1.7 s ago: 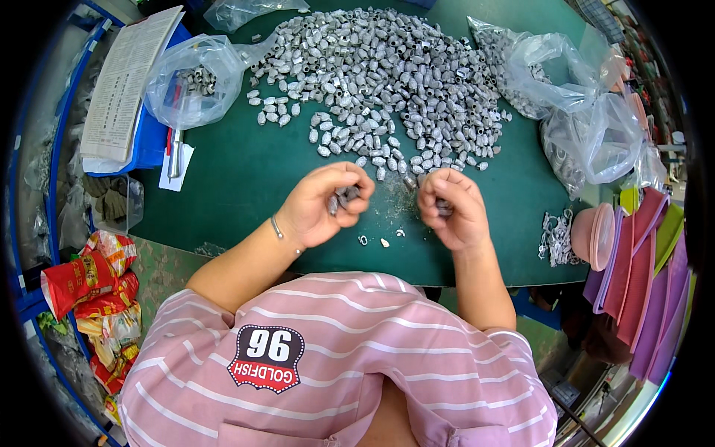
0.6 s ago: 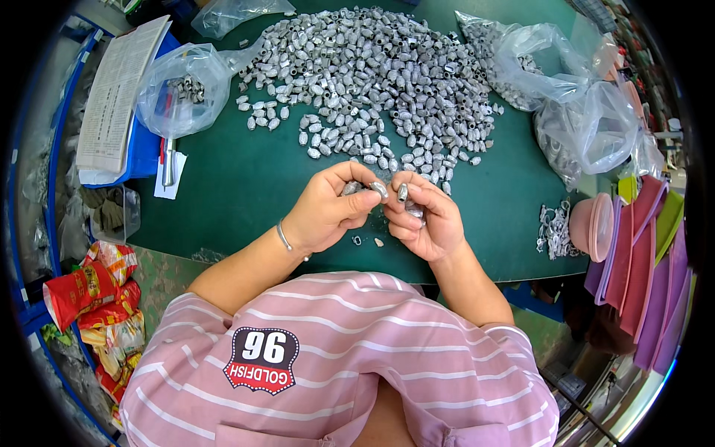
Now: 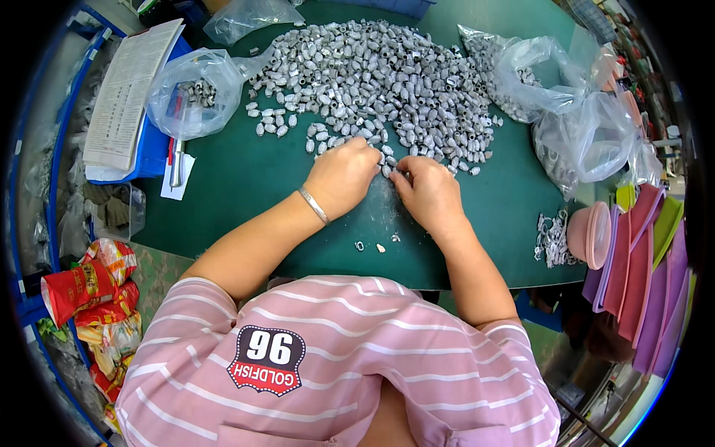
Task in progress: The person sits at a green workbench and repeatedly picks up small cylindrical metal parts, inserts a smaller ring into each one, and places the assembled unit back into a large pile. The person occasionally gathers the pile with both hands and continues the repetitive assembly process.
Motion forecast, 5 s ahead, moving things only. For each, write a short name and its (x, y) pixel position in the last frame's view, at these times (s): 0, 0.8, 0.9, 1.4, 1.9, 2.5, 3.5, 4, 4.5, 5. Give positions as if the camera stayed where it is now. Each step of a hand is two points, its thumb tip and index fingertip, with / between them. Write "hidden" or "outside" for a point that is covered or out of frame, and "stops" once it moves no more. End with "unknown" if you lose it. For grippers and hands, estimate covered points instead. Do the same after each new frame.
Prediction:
handful of grey metal beads: (360, 194) (363, 192) (356, 205) (317, 159) (332, 180) (352, 207) (351, 193) (350, 185) (326, 158) (334, 174)
handful of grey metal beads: (414, 212) (415, 209) (415, 212) (428, 185) (419, 190) (406, 198) (413, 204) (417, 207) (434, 178) (415, 177)
left hand: (376, 168)/(374, 161) (380, 195)/(388, 190) (372, 187)/(383, 186) (345, 160)/(342, 158) (361, 187)/(361, 177) (377, 210)/(375, 199) (370, 176)/(370, 167) (371, 191)/(375, 182) (353, 156)/(353, 160) (358, 175)/(358, 166)
right hand: (397, 176)/(404, 169) (419, 188)/(408, 184) (418, 190)/(406, 185) (403, 177)/(400, 184) (385, 181)/(392, 172) (387, 200)/(384, 188) (385, 179)/(386, 167) (411, 180)/(399, 170) (404, 173)/(403, 174) (389, 175)/(390, 163)

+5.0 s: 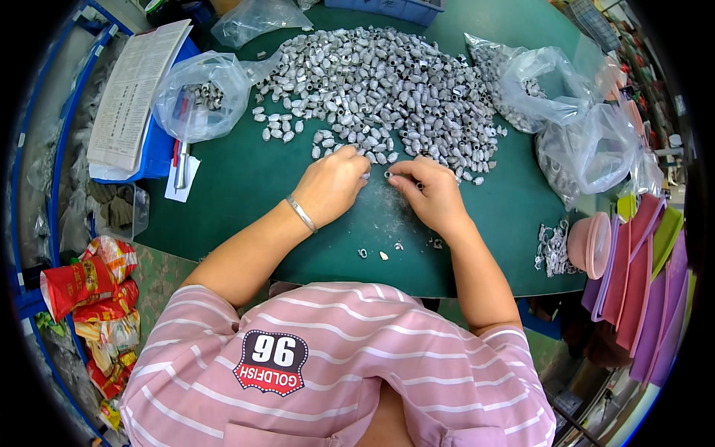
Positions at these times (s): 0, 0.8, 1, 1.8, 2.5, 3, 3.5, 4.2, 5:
handful of grey metal beads: (340, 181) (352, 207) (350, 207) (343, 197) (335, 187) (333, 198) (337, 190) (348, 185) (420, 169)
handful of grey metal beads: (419, 186) hidden hidden (430, 183) (409, 163) (411, 188) (407, 193) (413, 199) (425, 175)
left hand: (362, 182)/(363, 173) (364, 176)/(373, 179) (361, 173)/(368, 181) (374, 160)/(366, 156) (365, 188)/(355, 176) (344, 168)/(351, 169) (341, 156)/(351, 160) (373, 180)/(377, 179) (392, 175)/(400, 169)
right hand: (394, 183)/(395, 172) (403, 163)/(403, 155) (401, 161)/(402, 155) (412, 182)/(399, 171) (390, 159)/(393, 156) (403, 165)/(393, 172) (405, 169)/(393, 175) (386, 196)/(387, 184) (442, 146)/(426, 137)

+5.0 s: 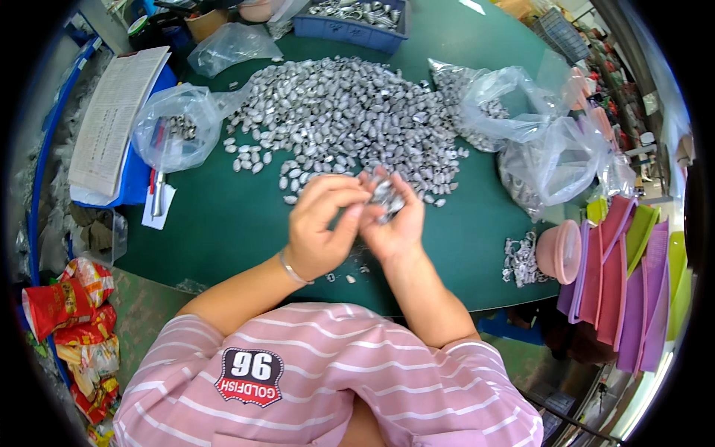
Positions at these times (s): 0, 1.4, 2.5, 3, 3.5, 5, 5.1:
left hand: (354, 204)/(361, 197) (325, 223)/(327, 213) (313, 218)/(324, 206) (333, 217)/(334, 207) (334, 232)/(335, 216) (309, 213)/(320, 213) (313, 216)/(321, 215)
right hand: (403, 173)/(388, 164) (365, 205)/(362, 196) (385, 241)/(380, 219) (359, 231)/(364, 222) (352, 236)/(352, 224) (345, 228)/(345, 221) (339, 230)/(341, 217)

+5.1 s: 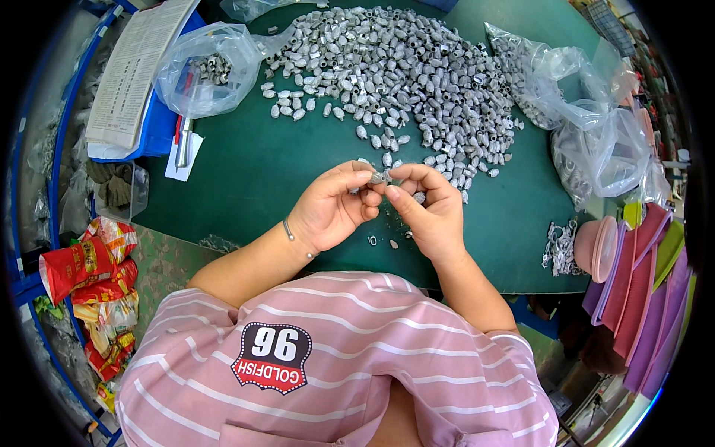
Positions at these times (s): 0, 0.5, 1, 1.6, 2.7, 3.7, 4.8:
handful of grey metal beads: (355, 188) (353, 181) (358, 173) (363, 163) (353, 169) (341, 175) (320, 175)
handful of grey metal beads: (419, 198) (419, 201) (422, 203) hidden hidden (459, 2) hidden
left hand: (360, 171)/(369, 172) (369, 184)/(376, 178) (369, 183)/(377, 182) (356, 166)/(362, 174) (376, 181)/(377, 170) (354, 168)/(360, 159) (321, 151)/(335, 154)
right hand: (388, 190)/(392, 175) (389, 193)/(394, 182) (391, 196)/(396, 185) (436, 62)/(428, 72) (390, 181)/(397, 171) outside (398, 194)/(391, 185)

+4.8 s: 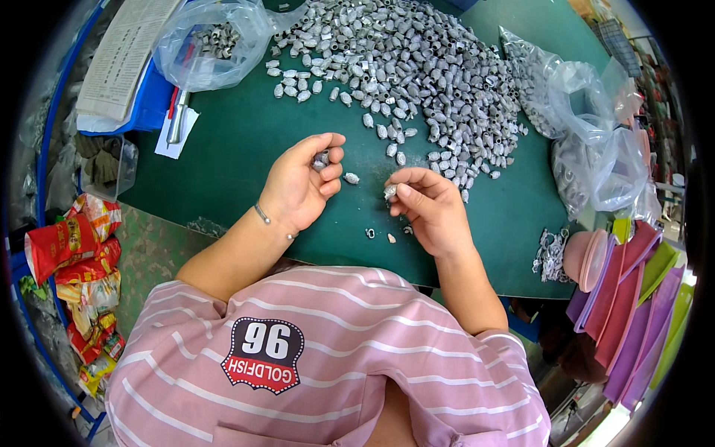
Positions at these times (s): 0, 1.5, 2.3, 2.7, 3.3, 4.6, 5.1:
handful of grey metal beads: (321, 161) hidden (351, 216) (345, 184) (312, 154) (349, 187) (362, 183)
left hand: (324, 136)/(339, 140) (363, 237)/(369, 227) (364, 196)/(368, 209) (370, 190)/(370, 179) (313, 134)/(320, 137) (358, 167)/(356, 169) (383, 189)/(385, 173)
right hand: (401, 188)/(394, 178) (415, 186)/(436, 147) (403, 156)/(394, 146) (407, 173)/(396, 158) (369, 172)/(367, 158) (420, 139)/(417, 129) (398, 176)/(389, 187)

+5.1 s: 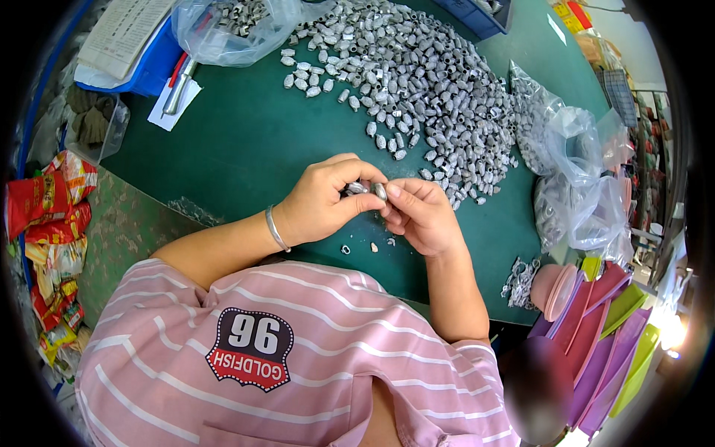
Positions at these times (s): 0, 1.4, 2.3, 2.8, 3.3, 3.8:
handful of grey metal beads: (356, 189) (342, 202) (347, 181) (342, 196) (339, 197) (346, 196)
left hand: (376, 199)/(381, 183) (364, 171)/(375, 178) (375, 181)/(376, 182) (357, 164)/(363, 179) (369, 178)/(370, 181) (362, 169)/(373, 177)
right hand: (392, 187)/(381, 197) (391, 188)/(400, 180) (389, 192)/(392, 179) (406, 166)/(410, 163) (388, 185)/(394, 177) (397, 180)/(396, 172)

